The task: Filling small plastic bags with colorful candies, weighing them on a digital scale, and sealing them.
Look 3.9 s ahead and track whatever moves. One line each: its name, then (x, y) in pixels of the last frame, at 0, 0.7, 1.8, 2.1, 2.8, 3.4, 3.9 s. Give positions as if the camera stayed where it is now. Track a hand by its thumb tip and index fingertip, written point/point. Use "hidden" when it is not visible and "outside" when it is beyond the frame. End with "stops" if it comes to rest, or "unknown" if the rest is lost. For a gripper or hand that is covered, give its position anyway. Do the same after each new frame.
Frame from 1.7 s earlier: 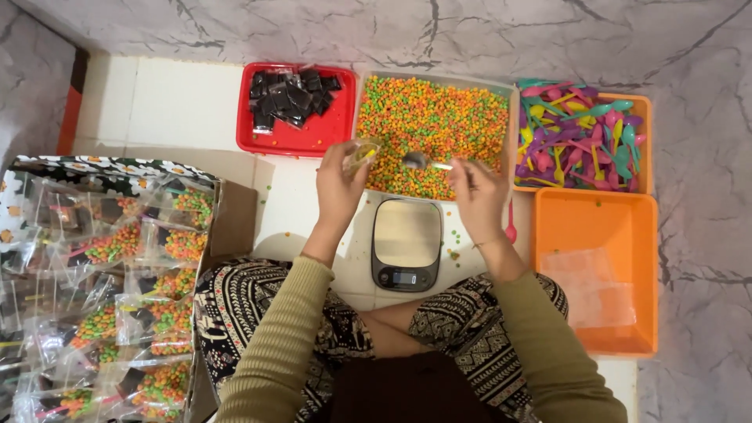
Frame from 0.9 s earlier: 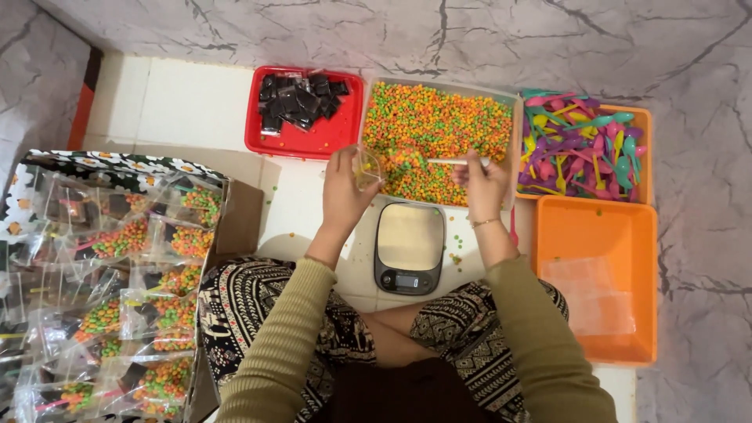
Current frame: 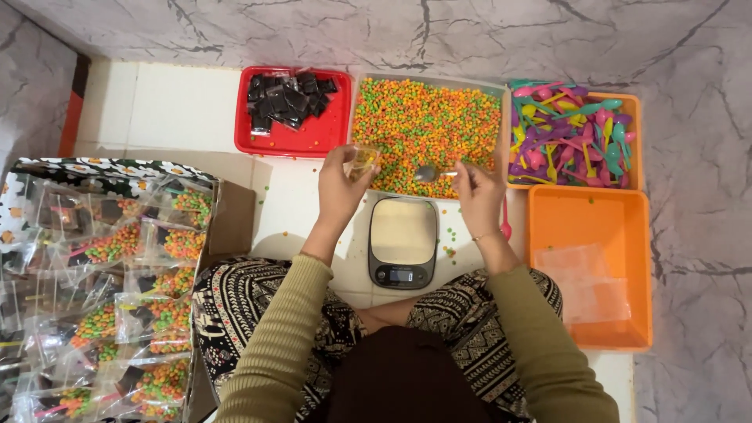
metal spoon: (441, 174) (434, 157) (442, 182) stops
clear plastic bag with yellow spoon: (362, 162) (363, 166) (357, 238) (372, 280) (377, 296) stops
left hand: (380, 172)/(356, 153) (378, 184)/(353, 155) (384, 239)/(349, 202) (396, 283)/(363, 230) (356, 308)/(321, 260) (344, 287)/(326, 258) (341, 286)/(329, 260)
right hand: (457, 163)/(452, 175) (475, 147)/(464, 157) (422, 208)/(426, 184) (387, 280)/(384, 273) (434, 251)/(439, 246) (447, 236)/(449, 221) (479, 244)/(480, 231)

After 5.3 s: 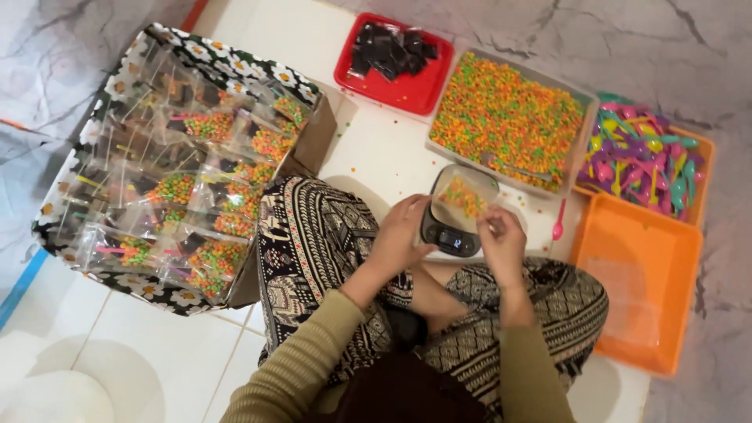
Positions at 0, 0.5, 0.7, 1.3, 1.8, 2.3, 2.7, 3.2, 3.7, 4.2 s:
clear plastic bag with yellow spoon: (464, 200) (406, 163) (390, 151) (381, 157) (383, 176) (405, 217) (441, 273) (467, 344) (487, 368) (490, 353)
small black sachet: hidden hidden hidden (415, 70) (429, 87) (445, 207) (441, 266) (473, 327) (496, 344) (499, 346)
left hand: (435, 248)/(431, 196) (437, 207)/(418, 150) (423, 208)/(403, 153) (411, 222)/(393, 170) (413, 232)/(393, 176) (427, 243)/(401, 182) (447, 279)/(445, 235) (472, 383)/(472, 304) (488, 351)/(495, 314) (490, 343)/(491, 330)
right hand: (482, 219)/(485, 218) (447, 142)/(450, 126) (406, 104)/(403, 89) (402, 88)/(408, 86) (419, 92)/(427, 76) (441, 211)/(457, 192) (437, 282)/(445, 269) (475, 339)/(466, 335) (500, 347)/(501, 353) (503, 342)/(527, 335)

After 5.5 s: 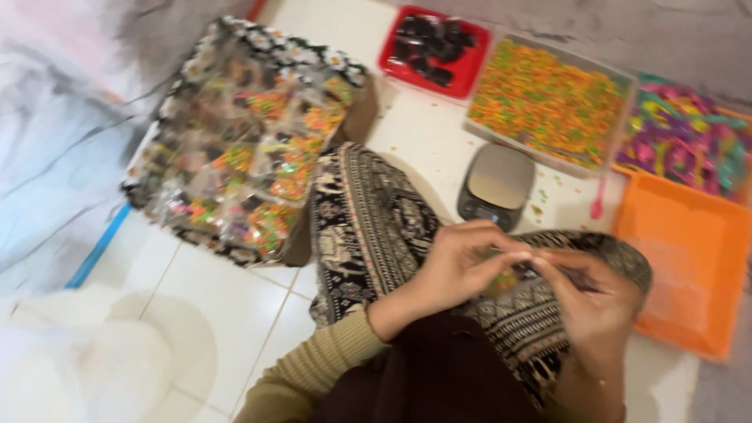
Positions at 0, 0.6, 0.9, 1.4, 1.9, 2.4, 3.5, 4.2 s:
clear plastic bag with yellow spoon: (510, 270) (375, 202) (268, 135) (308, 123) stops
small black sachet: (524, 269) (379, 174) (253, 113) hidden hidden hidden hidden hidden
clear plastic bag: hidden hidden hidden hidden (664, 268) (636, 281) (568, 235) (529, 216)
left hand: (518, 262)/(526, 252) (349, 174)/(356, 163) (232, 120)/(239, 122) (267, 119)/(252, 116) (381, 127)/(375, 108) (491, 217)/(494, 197) (549, 239)/(553, 235) (553, 256)/(551, 252)
right hand: (542, 270)/(551, 258) (523, 225)/(526, 201) (551, 257)/(551, 240) (578, 250)/(578, 239) (671, 281)/(681, 283) (650, 283)/(685, 285) (570, 255)/(574, 249) (542, 271)/(548, 256)

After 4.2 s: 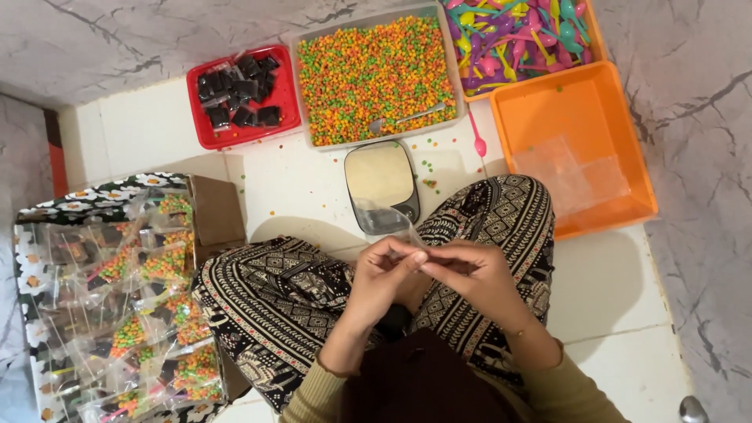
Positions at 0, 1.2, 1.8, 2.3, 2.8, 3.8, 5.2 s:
metal spoon: (407, 119) (407, 119) (407, 119) (407, 119) (407, 119) (405, 117) (404, 70)
clear plastic bag: (388, 226) (423, 214) (432, 182) (418, 175) (396, 171) (349, 180) (303, 157)
small purple plastic spoon: hidden hidden hidden hidden (443, 114) (347, 184) (301, 162)
left hand: (427, 253)/(424, 249) (441, 266)/(409, 195) (440, 202)/(431, 149) (431, 193)/(414, 140) (416, 188)/(387, 140) (365, 192)/(332, 146) (317, 163)/(281, 129)
right hand: (427, 271)/(426, 252) (445, 225)/(446, 219) (480, 108)/(481, 122) (470, 72)/(483, 72) (465, 124)/(473, 125) (425, 110)/(421, 103) (417, 55)/(411, 64)

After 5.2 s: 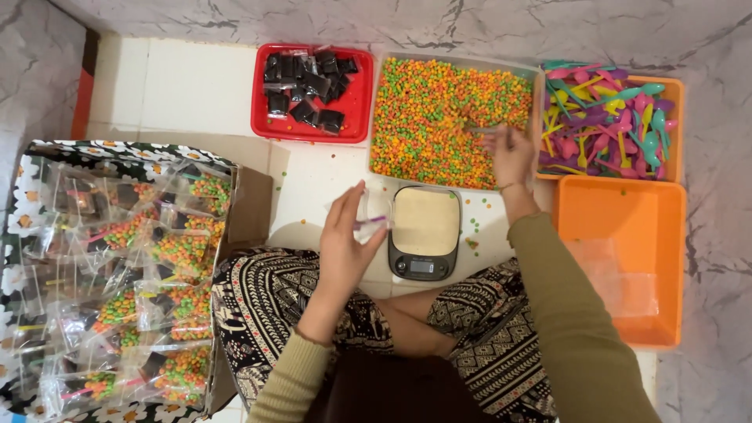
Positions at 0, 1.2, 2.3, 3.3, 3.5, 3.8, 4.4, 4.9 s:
metal spoon: (479, 130) (460, 94) (452, 114) (453, 159) (468, 138) (459, 124) (481, 152) (466, 150)
clear plastic bag: (374, 214) (387, 124) (400, 134) (384, 143) (394, 143) (408, 140) (392, 136) (391, 143)
left hand: (387, 226)/(364, 182) (394, 139)/(383, 115) (415, 154)/(394, 120) (395, 167)/(376, 121) (404, 166)/(384, 121) (421, 161)/(396, 119) (406, 148)/(389, 126) (407, 164)/(381, 124)
right hand: (503, 127)/(493, 132) (495, 101)/(486, 96) (497, 94)/(482, 106) (491, 154)/(481, 157) (518, 131)/(504, 136) (507, 112)/(491, 119) (498, 148)/(490, 158) (507, 146)/(498, 152)

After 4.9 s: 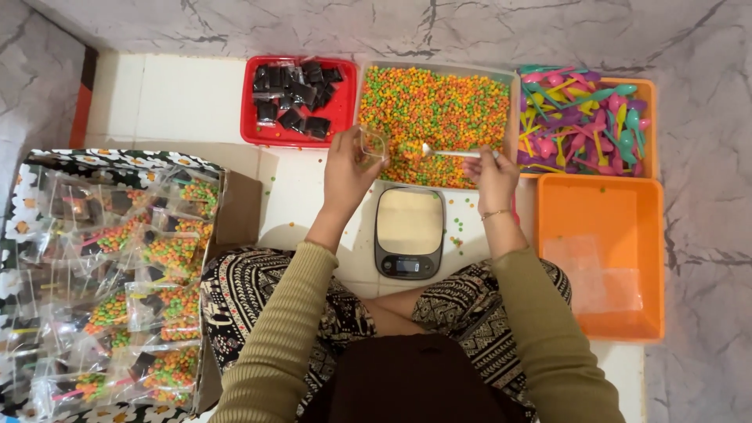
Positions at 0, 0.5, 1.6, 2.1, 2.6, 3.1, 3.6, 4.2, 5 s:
metal spoon: (449, 153) (411, 149) (444, 178) stops
clear plastic bag: (372, 147) (383, 150) (406, 228) (406, 224) (406, 224) (406, 224) (406, 224) (385, 237) (299, 289)
left hand: (388, 167)/(361, 128) (396, 173)/(370, 134) (413, 258)/(381, 201) (342, 270)/(302, 238) (337, 268)/(312, 243) (343, 272)/(328, 248) (343, 262)/(333, 240) (386, 286)/(350, 231) (323, 306)/(281, 257)
right hand: (488, 147)/(479, 153) (425, 150)/(421, 147) (425, 232)/(426, 230) (449, 224)/(455, 211) (488, 235)/(487, 222) (481, 236)/(477, 226) (464, 219)/(464, 213) (408, 235)/(416, 233) (316, 126)/(314, 116)

